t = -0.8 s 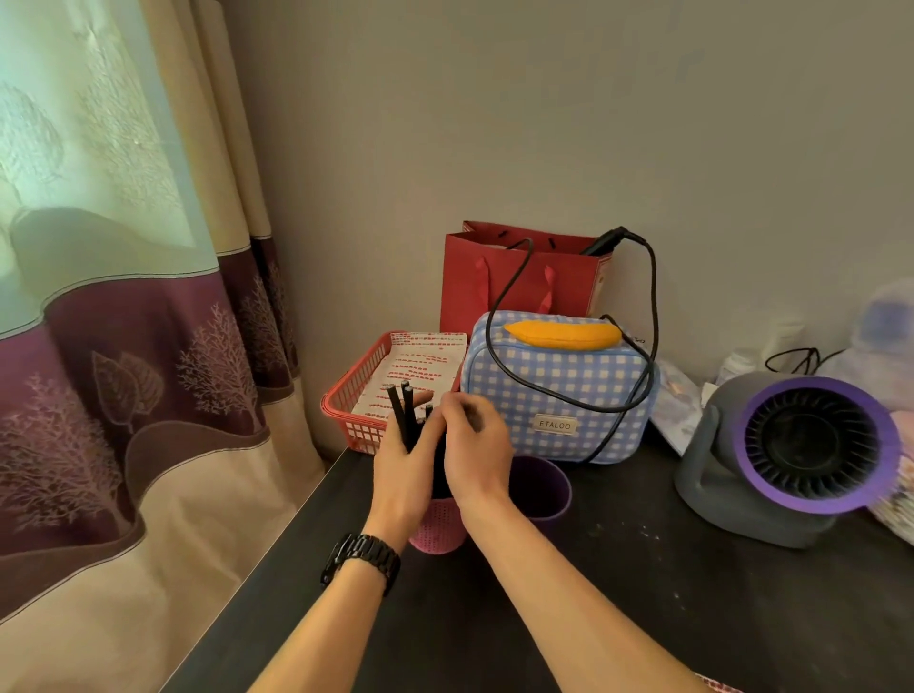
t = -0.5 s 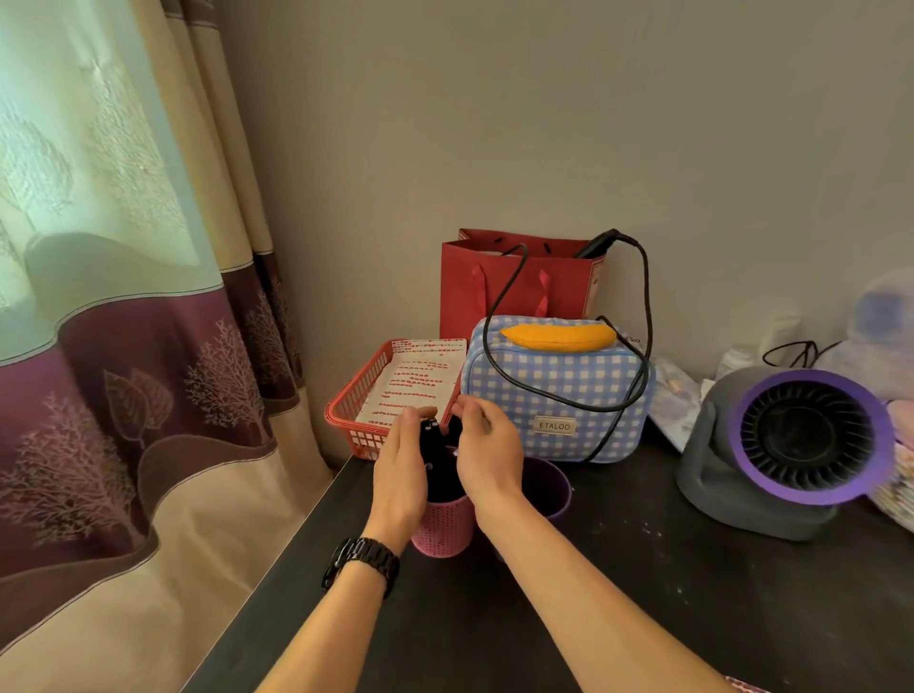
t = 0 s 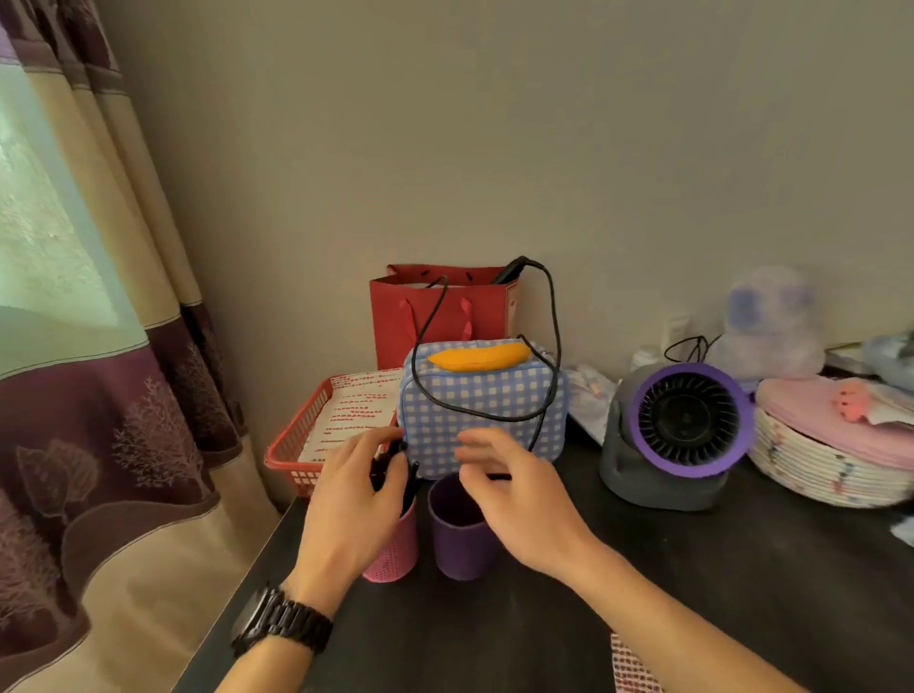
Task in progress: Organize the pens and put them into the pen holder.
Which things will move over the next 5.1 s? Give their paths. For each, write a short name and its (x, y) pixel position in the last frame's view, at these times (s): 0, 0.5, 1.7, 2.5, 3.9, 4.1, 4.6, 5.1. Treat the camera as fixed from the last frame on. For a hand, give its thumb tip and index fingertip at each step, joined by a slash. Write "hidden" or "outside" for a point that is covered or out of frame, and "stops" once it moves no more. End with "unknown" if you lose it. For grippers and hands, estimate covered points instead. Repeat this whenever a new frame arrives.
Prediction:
bunch of red markers: hidden outside outside outside outside (744, 584) (440, 467) (448, 455)
bunch of red markers: hidden outside outside outside outside outside (610, 478) (519, 433)
left hand: (399, 451)/(402, 427) outside outside outside outside (767, 567)/(773, 559) (441, 419)/(440, 428) (464, 425)/(460, 421)
right hand: (458, 461)/(449, 433) outside outside outside outside outside (560, 456)/(579, 476) (481, 425)/(482, 426)

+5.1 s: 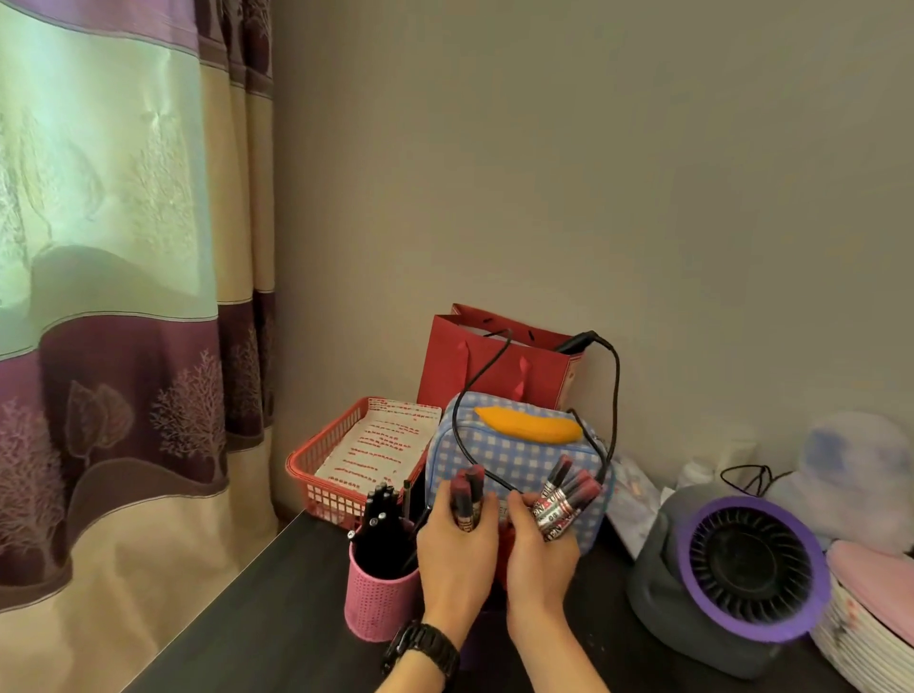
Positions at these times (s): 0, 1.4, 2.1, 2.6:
bunch of red markers: (468, 523) (484, 566) (494, 562) (468, 568)
bunch of red markers: (548, 520) (502, 558) (503, 559) (495, 567)
left hand: (491, 493)/(488, 488) (477, 516)/(492, 512) (486, 524)/(499, 523) (445, 537)/(447, 509)
right hand: (507, 498)/(508, 499) (523, 509)/(493, 504) (523, 525)/(486, 517) (510, 567)/(516, 538)

